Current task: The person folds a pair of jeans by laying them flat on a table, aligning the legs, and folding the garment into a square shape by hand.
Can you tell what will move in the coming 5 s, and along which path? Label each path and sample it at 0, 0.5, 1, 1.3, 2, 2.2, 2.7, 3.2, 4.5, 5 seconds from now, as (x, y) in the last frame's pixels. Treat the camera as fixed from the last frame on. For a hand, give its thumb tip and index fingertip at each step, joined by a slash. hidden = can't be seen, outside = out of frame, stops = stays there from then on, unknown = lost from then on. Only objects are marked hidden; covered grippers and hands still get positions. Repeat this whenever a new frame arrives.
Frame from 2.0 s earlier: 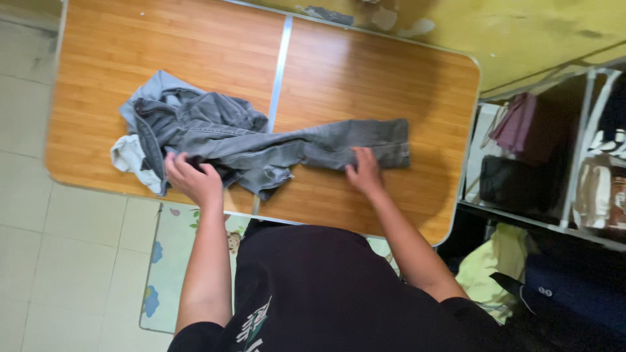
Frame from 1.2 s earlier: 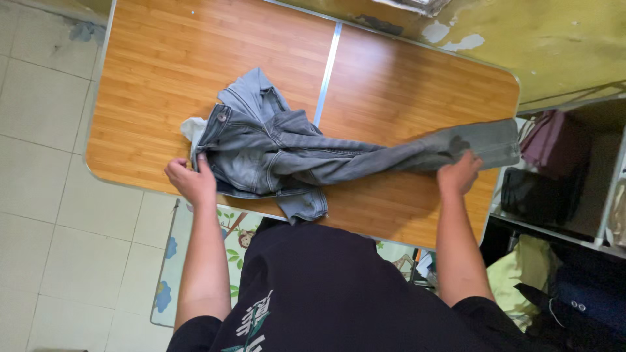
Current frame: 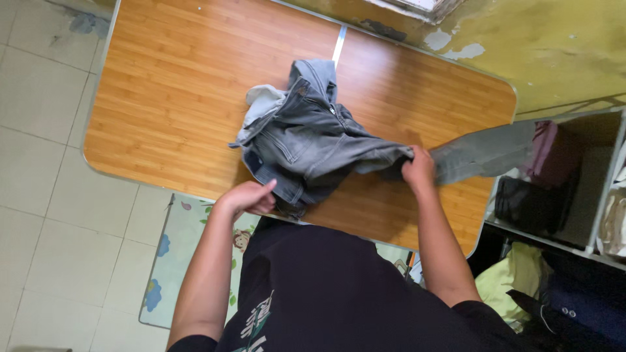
grey jeans: (337, 147) (332, 142) (333, 131) (322, 144) (325, 155) (316, 158) (320, 146) (320, 129) (313, 139) (319, 160)
left hand: (275, 178)/(272, 198) (277, 129)/(275, 121) (302, 126)/(314, 135) (287, 120)/(282, 116) (296, 128)/(301, 125) (302, 133)/(314, 136) (300, 110)/(280, 116) (274, 113)/(283, 115) (284, 114)/(285, 116) (309, 131)/(304, 115)
right hand: (409, 160)/(410, 148) (344, 159)/(339, 153) (327, 140)/(332, 125) (340, 133)/(337, 133) (346, 132)/(336, 128) (330, 148)/(334, 127) (340, 141)/(338, 133) (321, 148)/(321, 132) (321, 145)/(327, 144) (323, 136)/(327, 132)

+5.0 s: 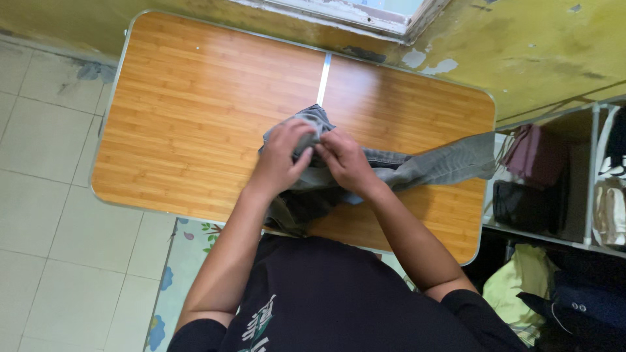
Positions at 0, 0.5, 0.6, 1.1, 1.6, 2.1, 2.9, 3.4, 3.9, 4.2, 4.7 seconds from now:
grey jeans: (317, 171) (313, 157) (314, 156) (316, 145) (309, 154) (311, 153) (312, 157) (315, 149) (322, 155) (320, 158) (316, 165)
left hand: (305, 145)/(300, 131) (290, 132)/(289, 131) (293, 134)/(295, 131) (308, 152)/(314, 147) (284, 134)/(275, 132) (286, 137)/(274, 147) (283, 138)/(291, 129) (311, 152)/(317, 158) (311, 163)/(294, 140) (299, 160)/(289, 155) (309, 142)/(305, 139)
right hand: (319, 149)/(323, 145) (324, 178)/(329, 143) (326, 179)/(334, 139) (319, 166)/(318, 147) (321, 163)/(327, 157) (332, 139)/(339, 141) (342, 131)/(352, 130) (323, 164)/(323, 148) (359, 132)/(364, 130) (349, 122)/(361, 110) (322, 151)/(329, 140)

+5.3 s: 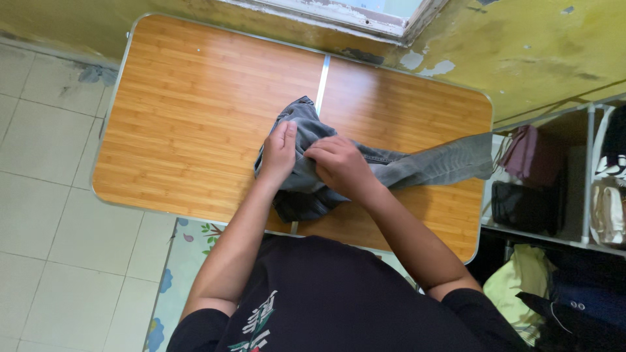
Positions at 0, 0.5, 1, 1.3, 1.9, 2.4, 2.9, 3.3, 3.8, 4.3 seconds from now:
grey jeans: (307, 166) (310, 166) (307, 164) (311, 160) (311, 160) (309, 162) (302, 157) (307, 152) (314, 161) (321, 161)
left hand: (292, 123)/(293, 135) (298, 134)/(298, 133) (294, 136)/(290, 127) (310, 183)/(282, 139) (300, 161)/(281, 131) (290, 136)/(302, 134) (283, 125)/(297, 124) (276, 122)/(300, 117) (289, 132)/(302, 133) (315, 147)/(306, 135)
right hand: (318, 158)/(311, 151) (323, 154)/(324, 152) (318, 163)/(318, 160) (320, 152)/(325, 152) (321, 139)/(327, 135) (325, 141)/(325, 134) (304, 168)/(306, 161) (316, 171)/(322, 168) (338, 133)/(325, 135) (345, 126)/(331, 127)

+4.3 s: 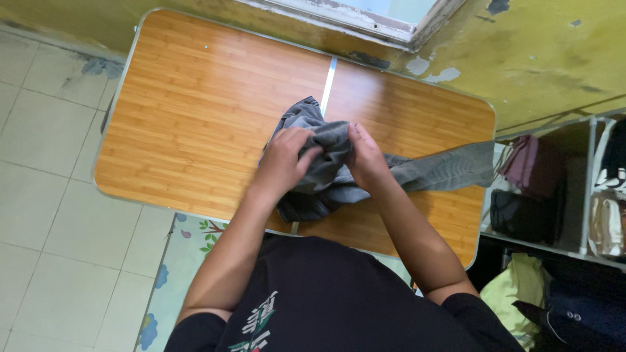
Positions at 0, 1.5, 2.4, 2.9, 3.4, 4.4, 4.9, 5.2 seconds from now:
grey jeans: (325, 161) (321, 165) (317, 158) (309, 161) (315, 164) (323, 166) (328, 165) (330, 166)
left hand: (319, 148)/(311, 136) (310, 151)/(303, 140) (277, 127)/(288, 126) (273, 115)/(276, 121) (306, 156)/(305, 135) (307, 151)/(306, 129) (312, 161)/(311, 148) (304, 150)/(304, 131)
right hand: (349, 127)/(335, 128) (336, 149)/(335, 143) (340, 158)/(340, 139) (318, 170)/(327, 167) (321, 171)/(329, 168) (362, 157)/(357, 158) (352, 157)/(348, 158) (345, 171)/(352, 141)

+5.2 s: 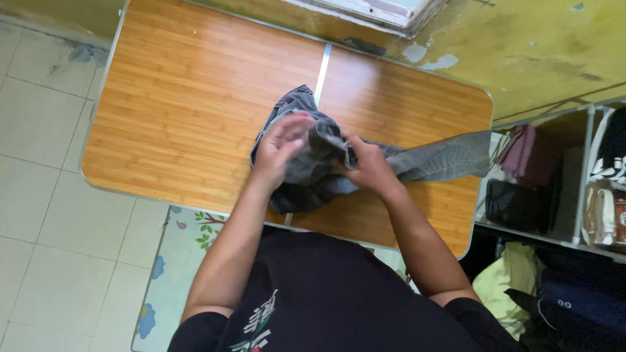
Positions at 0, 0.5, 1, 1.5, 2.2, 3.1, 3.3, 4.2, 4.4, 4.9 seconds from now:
grey jeans: (321, 158) (335, 158) (344, 158) (349, 164) (337, 148) (326, 161) (318, 162) (318, 164) (328, 152) (321, 148)
left hand: (295, 141)/(295, 123) (273, 179)/(270, 179) (197, 168)/(202, 164) (239, 138)/(219, 130) (199, 122)/(199, 118) (206, 160)/(209, 152) (214, 163)/(215, 154) (234, 188)/(233, 189) (202, 169)/(211, 171) (214, 163)/(203, 153)
right hand: (336, 164)/(343, 133) (395, 144)/(387, 152) (553, 135)/(542, 125) (411, 147)/(410, 142) (390, 114)/(390, 110) (345, 168)/(356, 168) (320, 161)/(329, 153) (326, 146)/(330, 143) (355, 115)/(355, 123) (323, 152)/(334, 143)

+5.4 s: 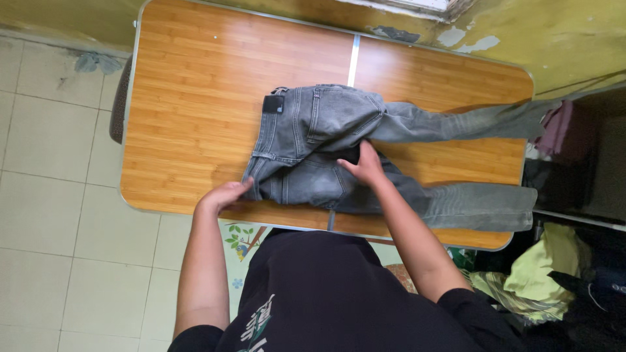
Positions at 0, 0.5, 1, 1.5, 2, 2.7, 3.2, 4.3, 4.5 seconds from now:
grey jeans: (357, 147) (366, 159) (363, 165) (359, 155) (348, 163) (349, 156) (361, 156) stops
left hand: (251, 179)/(250, 188) (263, 151)/(257, 154) (300, 155)/(301, 158) (268, 145)/(271, 143) (246, 153)/(249, 156) (349, 127)/(351, 120) (379, 124)/(374, 121) (368, 117)/(364, 110) (385, 119)/(380, 108)
right hand: (343, 161)/(358, 143) (373, 157)/(365, 150) (361, 151)/(346, 159) (365, 142)/(361, 141) (423, 136)/(411, 145) (497, 148)/(494, 147) (539, 133)/(563, 124) (550, 162)/(553, 156) (541, 150)/(540, 152)

